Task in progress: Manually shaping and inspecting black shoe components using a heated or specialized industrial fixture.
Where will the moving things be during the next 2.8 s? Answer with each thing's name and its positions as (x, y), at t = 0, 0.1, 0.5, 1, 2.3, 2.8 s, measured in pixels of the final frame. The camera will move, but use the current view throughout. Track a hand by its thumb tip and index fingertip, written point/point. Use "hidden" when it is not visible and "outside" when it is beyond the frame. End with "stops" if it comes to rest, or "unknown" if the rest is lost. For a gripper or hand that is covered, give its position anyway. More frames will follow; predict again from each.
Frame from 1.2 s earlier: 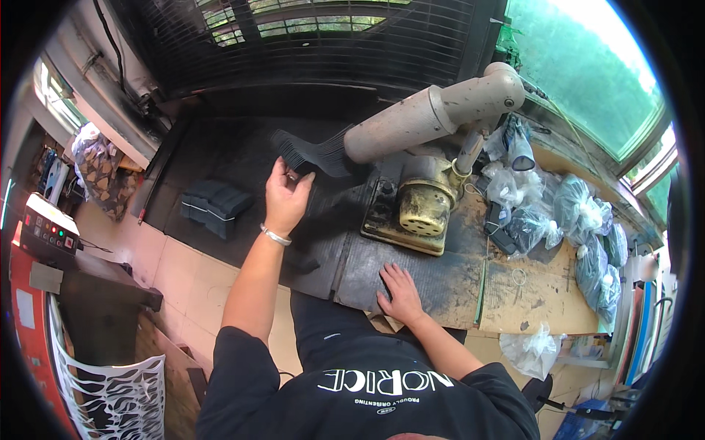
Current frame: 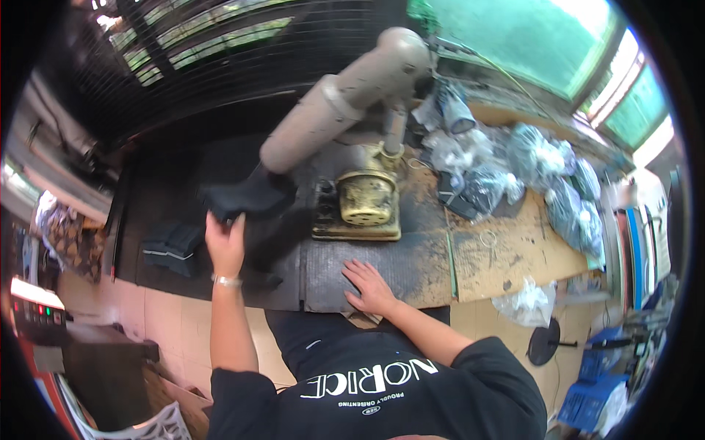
stack of black shoe pieces: (247, 198) (270, 229) (332, 274) (325, 286) (264, 277) (261, 305)
stack of black shoe pieces: (258, 279) (258, 279) (258, 279) (258, 279) (258, 279) (255, 304)
left hand: (245, 217)/(234, 204) (262, 250)/(251, 230) (332, 288)/(326, 267) (336, 298)/(333, 281) (231, 279)/(227, 285) (261, 318)/(258, 304)
right hand: (349, 293)/(346, 270) (349, 292)/(348, 263) (356, 292)/(345, 260) (355, 297)/(341, 270) (248, 273)/(259, 274) (268, 316)/(272, 295)

